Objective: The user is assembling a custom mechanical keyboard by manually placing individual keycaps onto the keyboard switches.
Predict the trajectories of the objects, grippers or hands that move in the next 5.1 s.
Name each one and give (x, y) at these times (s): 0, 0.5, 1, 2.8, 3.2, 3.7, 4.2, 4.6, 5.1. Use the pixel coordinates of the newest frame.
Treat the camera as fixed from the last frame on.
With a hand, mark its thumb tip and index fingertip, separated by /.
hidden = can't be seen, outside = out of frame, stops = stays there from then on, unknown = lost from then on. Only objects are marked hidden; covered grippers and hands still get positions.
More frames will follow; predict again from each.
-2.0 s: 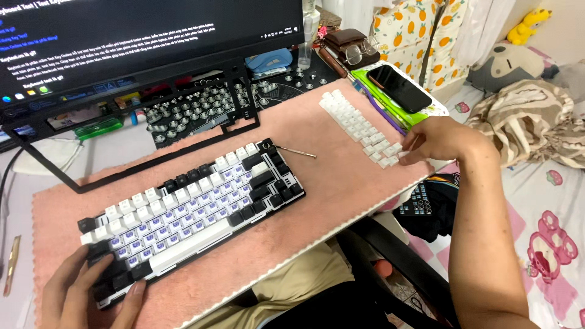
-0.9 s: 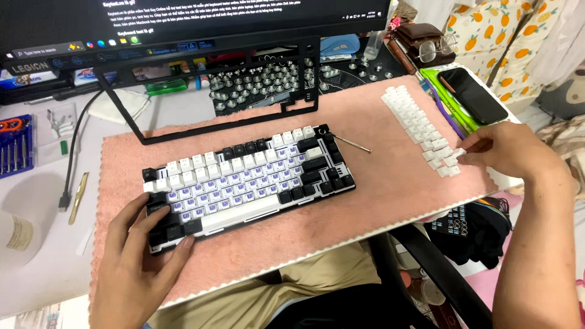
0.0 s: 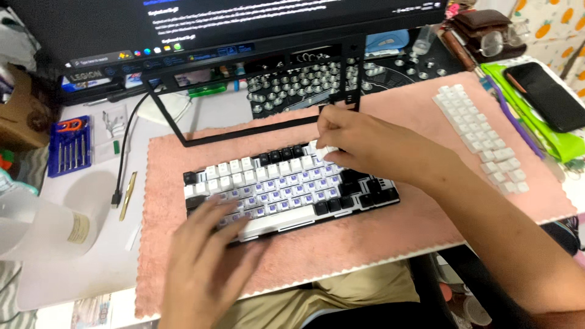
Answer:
white keycap pair (Q, W): (460, 91) (460, 91) (460, 91) (460, 91) (461, 81) (464, 72) (266, 180) (239, 188) (207, 197)
left hand: (266, 252)/(249, 216) (336, 188)/(321, 154) (349, 191)/(324, 155) unknown
right hand: (332, 158)/(324, 152) (325, 159)/(326, 156) (328, 157)/(332, 156) (494, 111)/(501, 99) (460, 85)/(458, 76) (461, 79)/(464, 70) (263, 189)/(257, 181) (209, 203)/(219, 202) (215, 199)/(224, 205)

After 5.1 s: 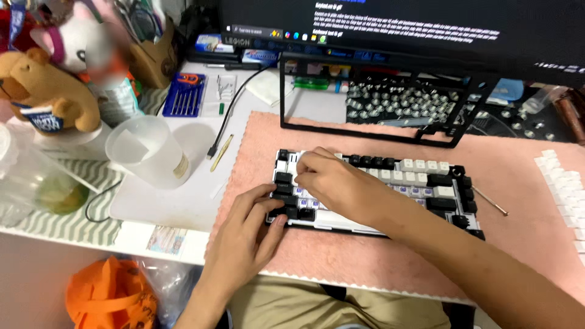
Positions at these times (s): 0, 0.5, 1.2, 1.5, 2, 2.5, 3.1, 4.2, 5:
white keycap pair (E, R): (551, 158) (551, 158) (551, 158) (551, 158) (551, 158) (562, 164) (576, 172) (324, 180) (326, 182)
right hand: (308, 184)/(314, 193) (305, 188)/(309, 181) (311, 194)/(308, 183) (311, 193)/(309, 186) (437, 183)/(430, 176) outside (578, 180)/(575, 167) (333, 194)/(333, 195) (332, 190)/(335, 185)

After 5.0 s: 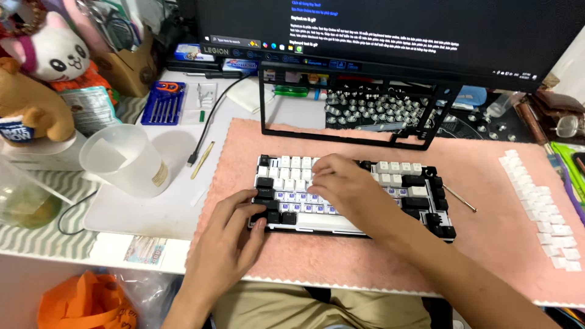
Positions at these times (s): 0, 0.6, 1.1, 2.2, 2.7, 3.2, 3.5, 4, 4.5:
white keycap pair (T, Y): hidden hidden hidden (547, 191) (361, 182) (326, 187) (330, 182) (328, 186) (331, 187)
right hand: (312, 192)/(315, 188) (317, 201)/(316, 189) (560, 156)/(556, 135) (551, 195)/(544, 184) (372, 194)/(367, 185) (344, 196)/(337, 199) (337, 180)/(343, 175) (330, 194)/(338, 190) (405, 190)/(407, 174)

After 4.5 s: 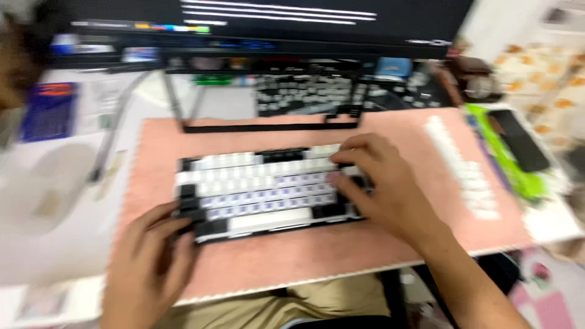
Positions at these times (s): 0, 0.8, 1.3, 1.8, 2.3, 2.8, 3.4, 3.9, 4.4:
white keycap pair (U, I): (471, 168) (472, 166) (472, 166) (394, 141) (282, 180) (283, 180) (286, 178) (291, 177) (292, 177)
right hand: (338, 175)/(337, 158) (474, 169)/(470, 161) (471, 167)/(470, 159) (410, 154)/(411, 136) (299, 184)/(290, 182) (309, 184)/(287, 175) (321, 184)/(293, 177) (300, 180)/(296, 172) (298, 182)/(306, 181)

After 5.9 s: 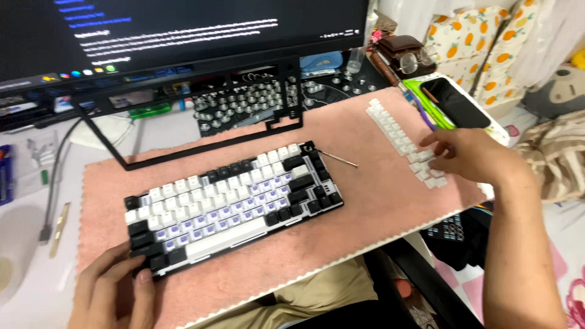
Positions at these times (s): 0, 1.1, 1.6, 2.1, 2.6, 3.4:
white keycap pair (O, P): (427, 154) (326, 165) (248, 192) (249, 190) (253, 188) (257, 185)
left hand: (143, 269)/(139, 257) (139, 281)/(135, 265) (137, 281)/(133, 265) (134, 279)/(131, 264) (137, 279)/(133, 263) (143, 275)/(135, 260)
right hand: (434, 164)/(423, 148) (338, 175)/(332, 159) (263, 197)/(255, 197) (285, 185)/(262, 195) (266, 189)/(268, 184) (350, 145)/(343, 113)

